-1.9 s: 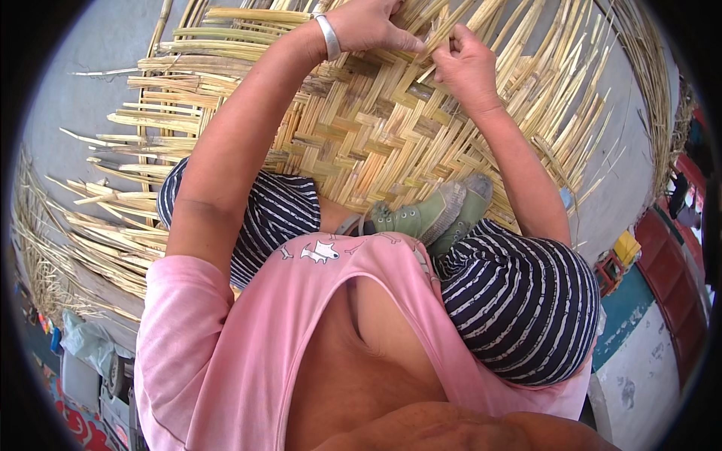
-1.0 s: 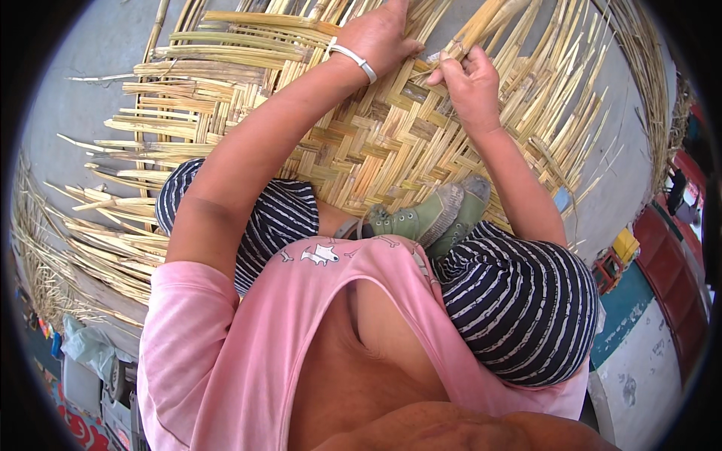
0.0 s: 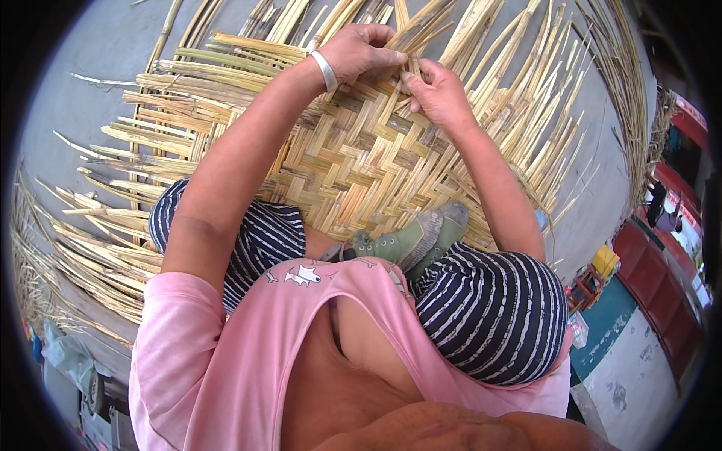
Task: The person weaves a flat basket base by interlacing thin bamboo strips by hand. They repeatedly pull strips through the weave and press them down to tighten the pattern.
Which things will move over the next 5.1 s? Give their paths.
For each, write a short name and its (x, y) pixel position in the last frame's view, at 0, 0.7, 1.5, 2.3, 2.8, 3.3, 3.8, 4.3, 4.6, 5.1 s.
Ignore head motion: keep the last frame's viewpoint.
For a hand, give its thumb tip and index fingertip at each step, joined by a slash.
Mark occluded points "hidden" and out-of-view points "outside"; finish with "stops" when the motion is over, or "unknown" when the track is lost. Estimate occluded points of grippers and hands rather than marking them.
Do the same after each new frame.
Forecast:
left hand: (405, 57)/(404, 51) (355, 38)/(362, 35) (343, 56)/(348, 44) (365, 50)/(367, 36) (376, 48)/(383, 30) (369, 43)/(355, 38) (364, 39)/(349, 39) (362, 55)/(348, 52) (350, 51)/(339, 51) (347, 54)/(340, 57)
right hand: (400, 75)/(400, 77) (395, 83)/(393, 78) (392, 93)/(404, 100) (422, 48)/(416, 40) (406, 31)/(396, 29) (435, 47)/(426, 47) (403, 88)/(399, 73) (406, 93)/(394, 77) (408, 101)/(401, 81) (406, 105)/(393, 84)

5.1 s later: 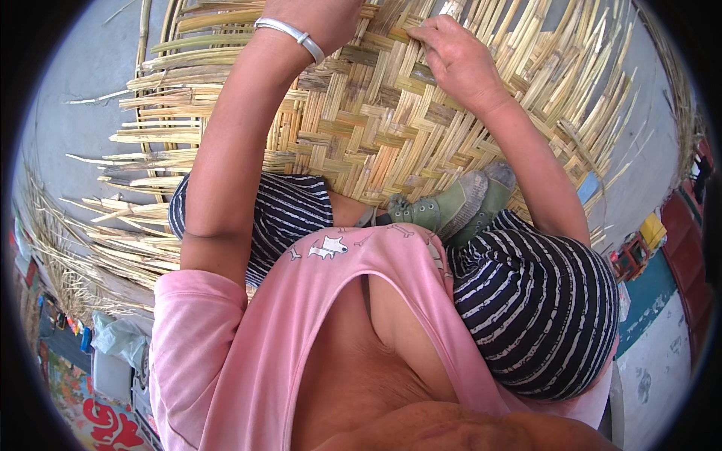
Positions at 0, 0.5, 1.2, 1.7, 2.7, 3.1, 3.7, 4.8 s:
long thin bamboo strip: hidden hidden (537, 107) (501, 82) (568, 145) (577, 156) (564, 176) (544, 106)
left hand: (347, 4)/(339, 8) (417, 51)/(412, 13) (389, 30)/outside (405, 21)/(395, 14) (513, 95)/(517, 76) (560, 146)/(553, 123) (574, 197)/(570, 186) (527, 81)/(529, 62)
right hand: (432, 51)/(412, 29) (432, 130)/(415, 103) (503, 157)/(509, 140) (494, 196)/(495, 179) (528, 185)/(539, 178) (518, 185)/(531, 180) (587, 214)/(585, 198) (537, 229)/(516, 212)

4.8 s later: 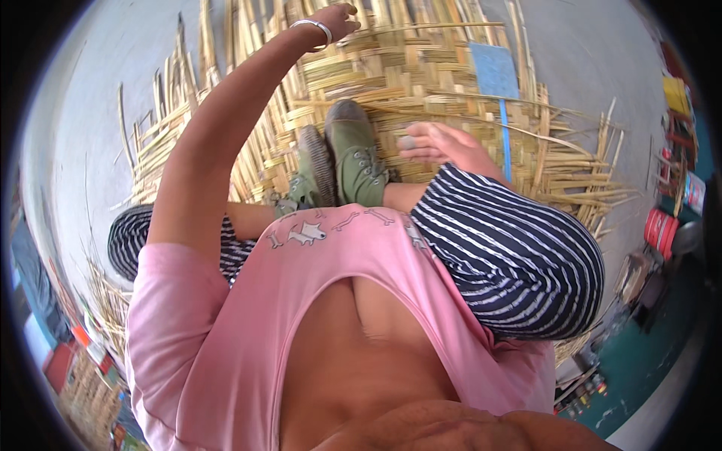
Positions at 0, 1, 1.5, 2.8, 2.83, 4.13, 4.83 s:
long thin bamboo strip: (412, 27) (411, 51) hidden (450, 50) (449, 49) (465, 63) (461, 63)
left hand: (357, 24)/(353, 12) (391, 60)/(380, 59) (370, 45)/(364, 50) (387, 55)/(389, 54) (386, 55)/(388, 53) (451, 56)/(442, 54) (446, 38)/(439, 45)
right hand: (432, 125)/(409, 131) (422, 44)/(418, 46) (393, 31)/(397, 33) (437, 52)/(435, 48) (438, 53)/(436, 48) (503, 50)/(490, 53) (455, 36)/(460, 29)

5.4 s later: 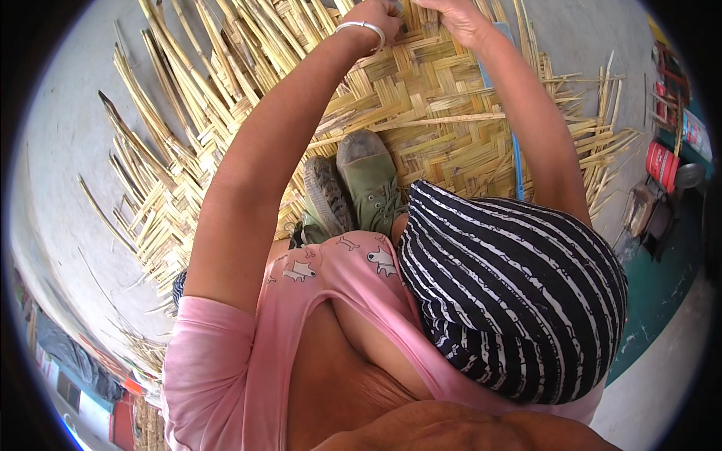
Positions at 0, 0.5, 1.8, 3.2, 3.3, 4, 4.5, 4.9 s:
long thin bamboo strip: (420, 25) (433, 14) (446, 22) (449, 23) (450, 22) (473, 16) (491, 15) outside
left hand: (399, 21)/(395, 20) (396, 19)/(397, 17) (388, 41)/(363, 9) (412, 48)/(375, 6) (412, 48)/(375, 6) (452, 24)/(451, 10) (470, 20)/(460, 19) (473, 11)/(464, 12)
right hand: (417, 0)/outside (442, 9)/(441, 4) (457, 22)/(455, 12) (465, 23)/(460, 15) (464, 23)/(459, 15) (493, 15)/(490, 8) outside outside

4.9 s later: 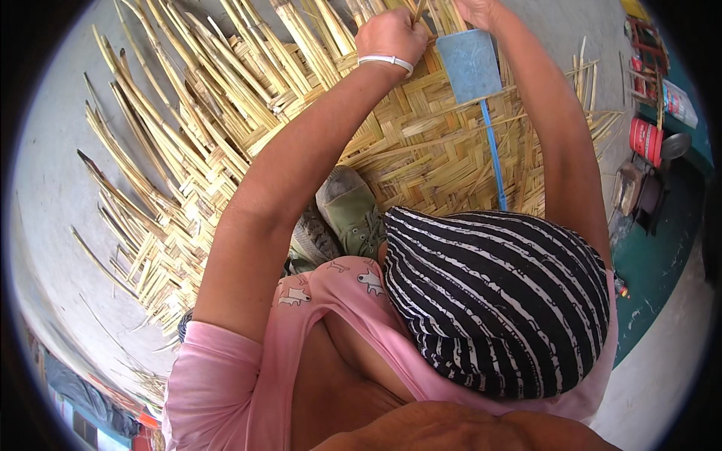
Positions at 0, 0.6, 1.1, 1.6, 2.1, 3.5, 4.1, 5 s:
long thin bamboo strip: (422, 9) (453, 29) (445, 18) (456, 31) (453, 24) hidden hidden hidden
left hand: (419, 27)/(410, 28) (425, 41)/(415, 33) (418, 36)/(416, 29) (428, 43)/(422, 36) (430, 35)/(419, 29) (425, 20)/(415, 21) (362, 9)/(361, 1) (373, 47)/(371, 38)
right hand: outside outside outside outside outside outside/(441, 4) (437, 15)/(434, 8) (435, 8)/(433, 5)

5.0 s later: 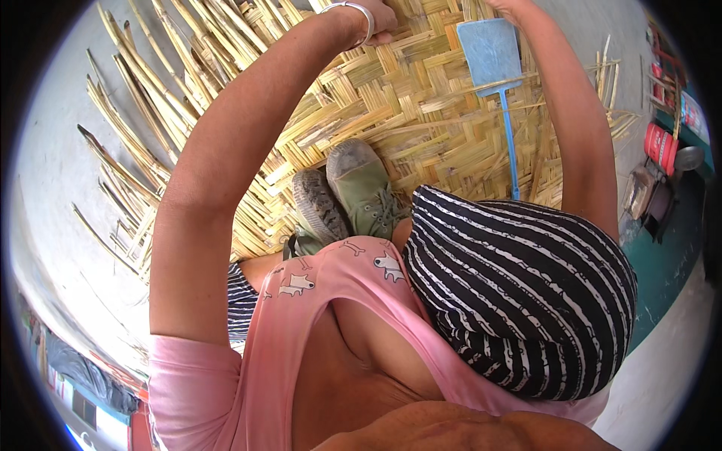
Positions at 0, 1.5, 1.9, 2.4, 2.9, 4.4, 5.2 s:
long golden bamboo strip: (440, 124) (440, 124) (440, 124) (447, 98) (432, 91) (267, 80) (277, 52)
left hand: (384, 22)/(382, 13) (426, 52)/(415, 31) (405, 125)/(406, 115) (392, 112)/(394, 105) (381, 93)/(375, 83) (166, 188)/(168, 180) (188, 134)/(185, 128)
right hand: outside (482, 20)/(492, 7) (496, 115)/(507, 107) (509, 88)/(507, 92) (488, 75)/(476, 74) (462, 6)/outside outside

